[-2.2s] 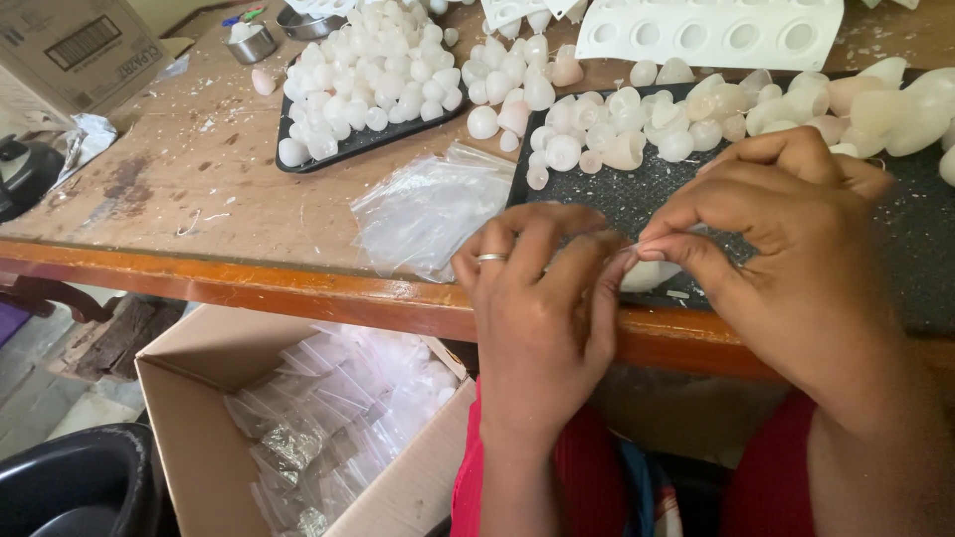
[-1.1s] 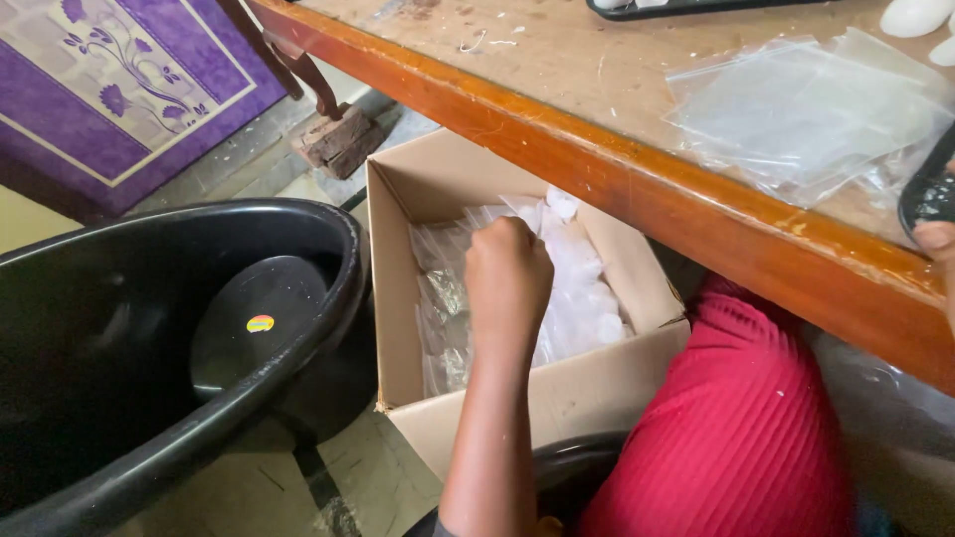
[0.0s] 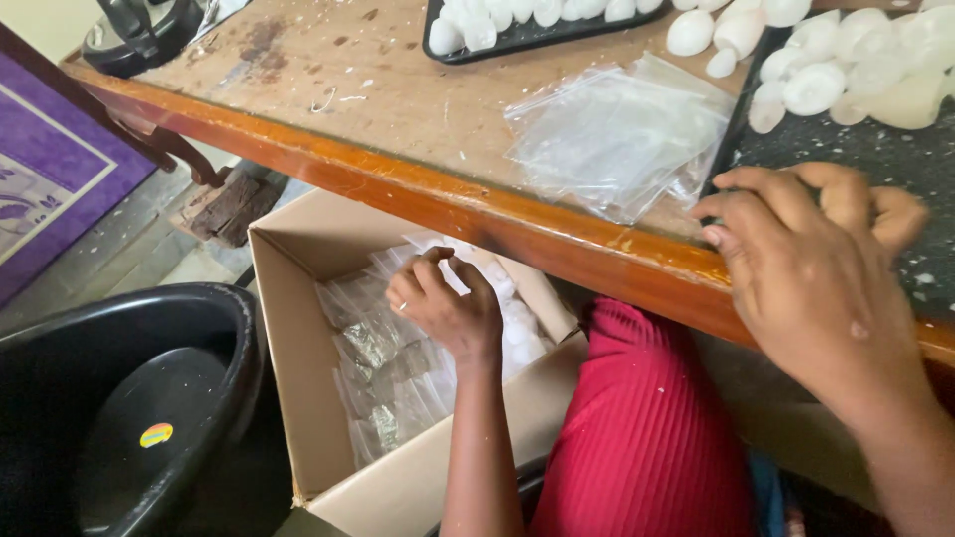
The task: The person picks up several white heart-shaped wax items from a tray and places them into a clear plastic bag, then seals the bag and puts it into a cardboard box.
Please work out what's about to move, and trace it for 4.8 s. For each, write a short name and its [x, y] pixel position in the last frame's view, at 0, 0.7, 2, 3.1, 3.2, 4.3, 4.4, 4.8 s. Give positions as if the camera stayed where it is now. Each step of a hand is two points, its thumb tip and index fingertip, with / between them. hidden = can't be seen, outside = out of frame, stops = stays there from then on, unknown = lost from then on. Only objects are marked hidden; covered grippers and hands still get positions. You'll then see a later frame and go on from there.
clear zip bag: hidden [615, 124] [749, 204] [876, 124] [870, 128] [691, 109] [690, 118] [660, 124]
large white wax piece: [813, 88] [813, 88] [813, 88] [813, 88] [813, 88] [844, 5] [820, 83] [709, 120]
left hand: [458, 266]/[450, 254] [574, 133]/[566, 131] [594, 140]/[604, 139] [885, 221]/[927, 175] [851, 208]/[902, 174] [738, 174]/[730, 113] [747, 179]/[732, 109] [699, 180]/[672, 99]
right hand: [714, 234]/[721, 214] [715, 212]/[706, 188] [922, 147]/[908, 112] [931, 139]/outside [898, 172]/outside [846, 47]/outside [845, 95]/[807, 33] [748, 106]/[738, 74]

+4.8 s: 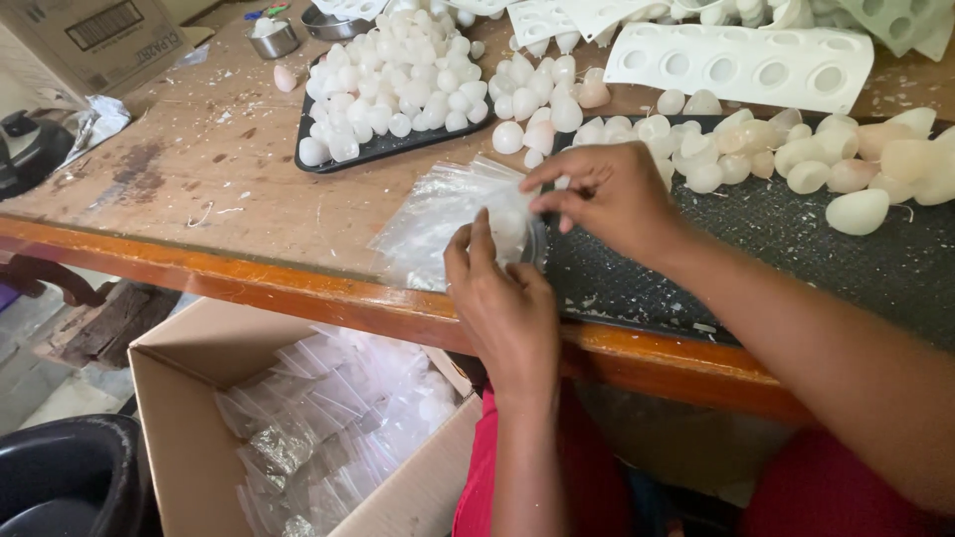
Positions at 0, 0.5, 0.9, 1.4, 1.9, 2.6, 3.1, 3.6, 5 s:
clear zip bag: [480, 227] [475, 227] [475, 230] [462, 239] [468, 240] [461, 235] [465, 237] [764, 472] [814, 351]
large white wax piece: [507, 224] hidden hidden hidden [479, 237] hidden hidden outside [815, 413]
small white wax piece: [565, 195] [562, 200] [570, 201] [500, 257] [502, 270] hidden hidden outside [837, 419]
small pinkish wax piece: [621, 189] [621, 189] [621, 189] [621, 189] [603, 201] [489, 237] [466, 225] outside hidden
left hand: [512, 265]/[480, 211] [505, 260]/[482, 220] [495, 272]/[481, 232] [497, 285]/[469, 239] [502, 300]/[479, 256] [481, 279]/[479, 271] [426, 260]/[426, 240] [523, 368]/[537, 351] [764, 290]/[750, 278]
right hand: [541, 208]/[529, 187] [557, 215]/[545, 182] [561, 217]/[560, 201] [509, 266]/[495, 244] [599, 208]/[584, 191] [524, 236]/[499, 224] [524, 214]/[519, 208] [902, 332]/[854, 329] [857, 265]/outside

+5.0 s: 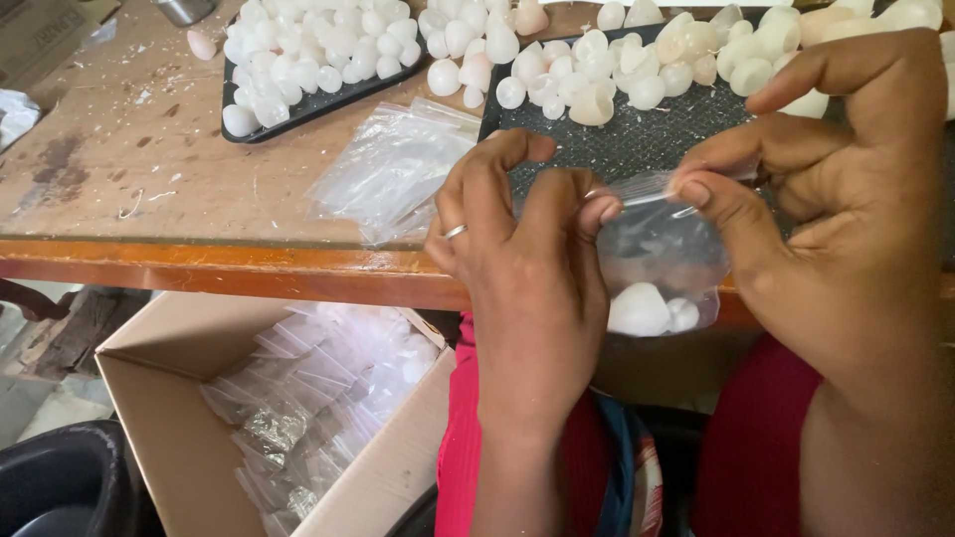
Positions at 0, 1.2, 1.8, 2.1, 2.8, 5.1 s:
clear zip bag: [657, 254] [658, 285] [665, 279] [664, 280] [618, 271] hidden
large white wax piece: [639, 310] [637, 322] [656, 329] [653, 328] [618, 324] hidden
small white wax piece: [680, 315] [667, 326] [694, 335] [690, 335] [655, 329] hidden
small pinkish wax piece: hidden hidden [612, 340] [611, 339] [547, 336] hidden
left hand: [611, 202]/[598, 193] [621, 231]/[626, 213] [611, 229]/[612, 218] [603, 226]/[600, 221] [528, 229]/[515, 228] [370, 362]/[348, 354]
right hand: [692, 164]/[775, 93] [669, 227]/[669, 199] [684, 207]/[695, 190] [696, 215]/[698, 194] [743, 183]/[736, 177] [606, 215]/[615, 186]

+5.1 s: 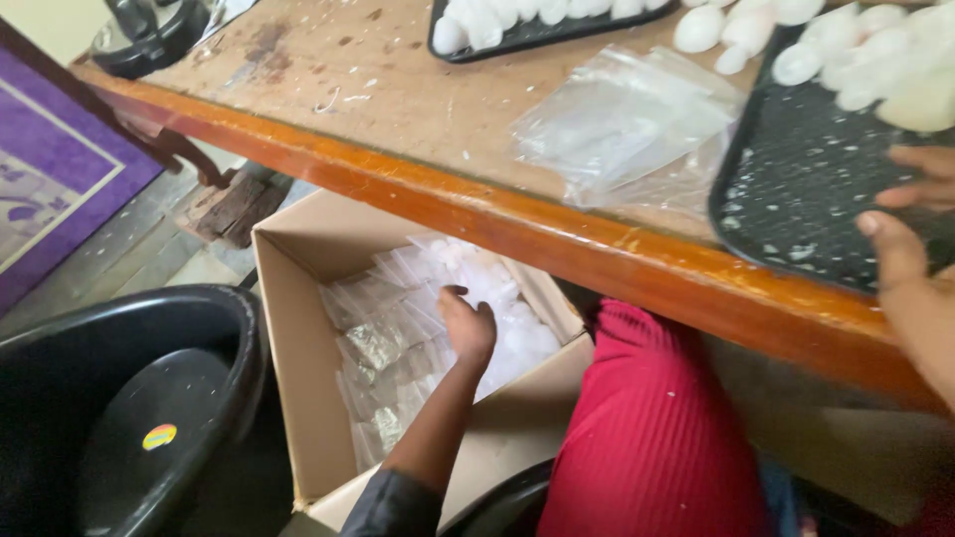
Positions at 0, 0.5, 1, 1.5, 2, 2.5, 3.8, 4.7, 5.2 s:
clear zip bag: hidden hidden hidden [590, 115] [591, 141] [568, 141] outside [896, 193] [881, 209]
left hand: [479, 306]/[460, 292] [630, 131]/[618, 71] [667, 41]/[607, 89] [567, 91]/[567, 87] [620, 120]/[588, 120] [601, 153]/[623, 133] [930, 75]/outside [761, 163]/[812, 137] [844, 173]/[907, 126]
right hand: [880, 218]/[907, 183] [920, 207]/[928, 133] [923, 215]/[929, 143] [911, 212]/[908, 149] [863, 212]/[860, 168] [755, 231]/[764, 237] outside/[941, 105] outside [929, 205]/[913, 206]

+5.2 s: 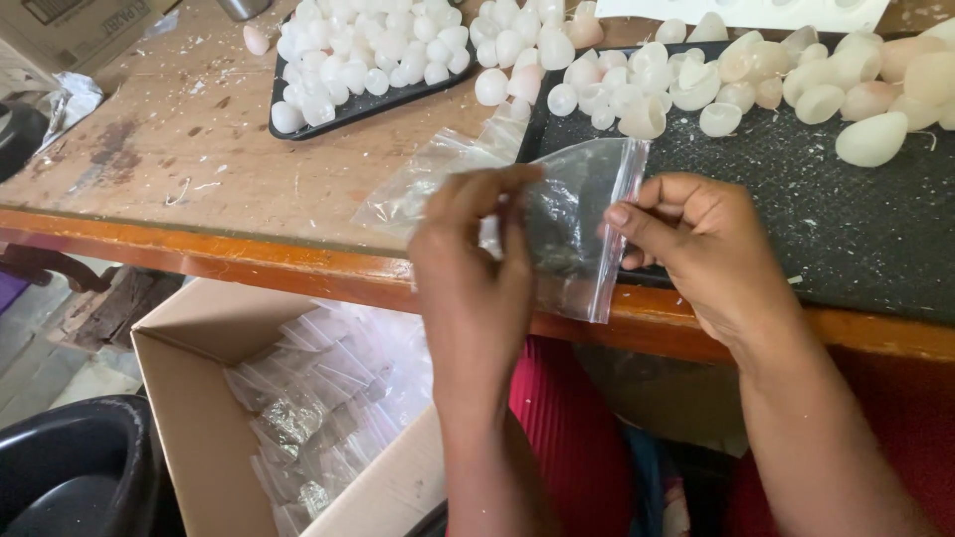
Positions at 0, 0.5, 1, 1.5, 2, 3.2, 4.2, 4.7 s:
clear zip bag: [567, 227] [580, 183] [528, 172] [497, 182] [489, 184] [489, 183] [484, 190] [481, 192]
large pinkish wax piece: [642, 119] [642, 119] [642, 119] [625, 123] [589, 150] hidden hidden [511, 199]
medium white wax piece: [719, 119] [719, 119] [719, 119] hidden hidden [652, 127] [567, 150] [509, 166]
small white wax piece: [601, 118] [601, 118] [601, 118] [601, 118] [601, 118] [601, 118] [567, 129] [540, 140]
left hand: [510, 210]/[531, 174] [641, 231]/[622, 214] [546, 201]/[557, 177] [544, 202]/[553, 160] [545, 207]/[539, 158] [532, 210]/[531, 138] [525, 219]/[518, 140] [514, 218]/[497, 137]
right hand: [616, 214]/[611, 216] [640, 195]/[629, 207] [598, 220]/[640, 181] [637, 149]/[629, 101] [602, 175]/[585, 139] [653, 133]/[654, 106] [591, 145]/[559, 126] [555, 153]/[541, 122]

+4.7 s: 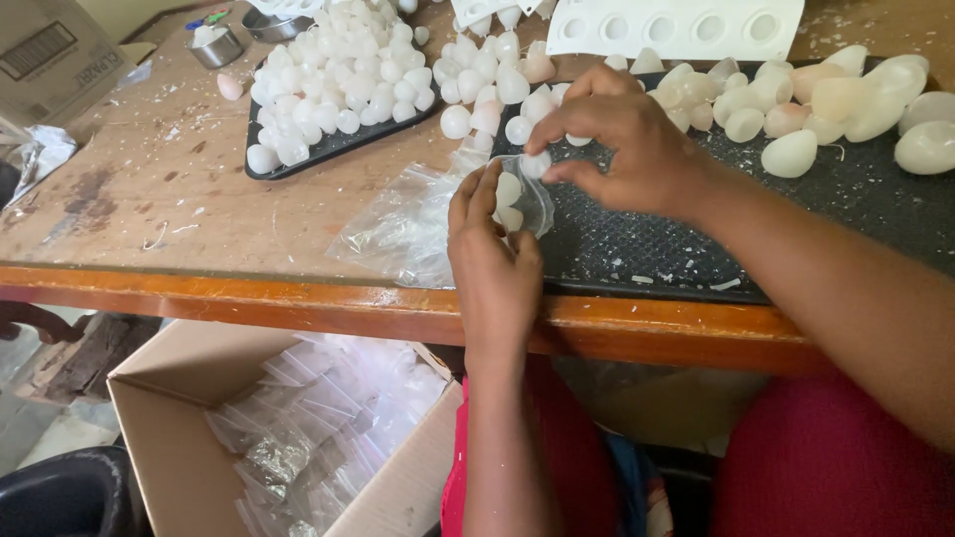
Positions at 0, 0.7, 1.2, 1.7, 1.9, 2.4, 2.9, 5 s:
clear zip bag: [477, 213] [465, 222] [648, 260] [649, 319] [658, 344] [619, 307] [643, 320] [313, 446]
large pinkish wax piece: [507, 219] [483, 241] [643, 353] [605, 366] [611, 422] [563, 353] [596, 357] hidden
medium white wax piece: [506, 188] [503, 208] [702, 325] [655, 354] [671, 417] [610, 351] [623, 358] hidden
small white wax piece: [534, 163] [560, 253] [591, 356] [567, 359] [567, 396] [530, 329] hidden hidden
left hand: [511, 237]/[492, 160] [462, 262]/[486, 211] [539, 265]/[502, 254] [549, 316]/[568, 315] [542, 298]/[550, 296] [539, 257]/[516, 198] [604, 279]/[607, 204] [310, 427]/[303, 431]
right hand: [547, 174]/[534, 145] [549, 169]/[537, 172] [726, 159]/[712, 159] [807, 253]/[764, 263] [798, 258]/[774, 220] [729, 245]/[701, 212] [637, 295]/[638, 268] unknown

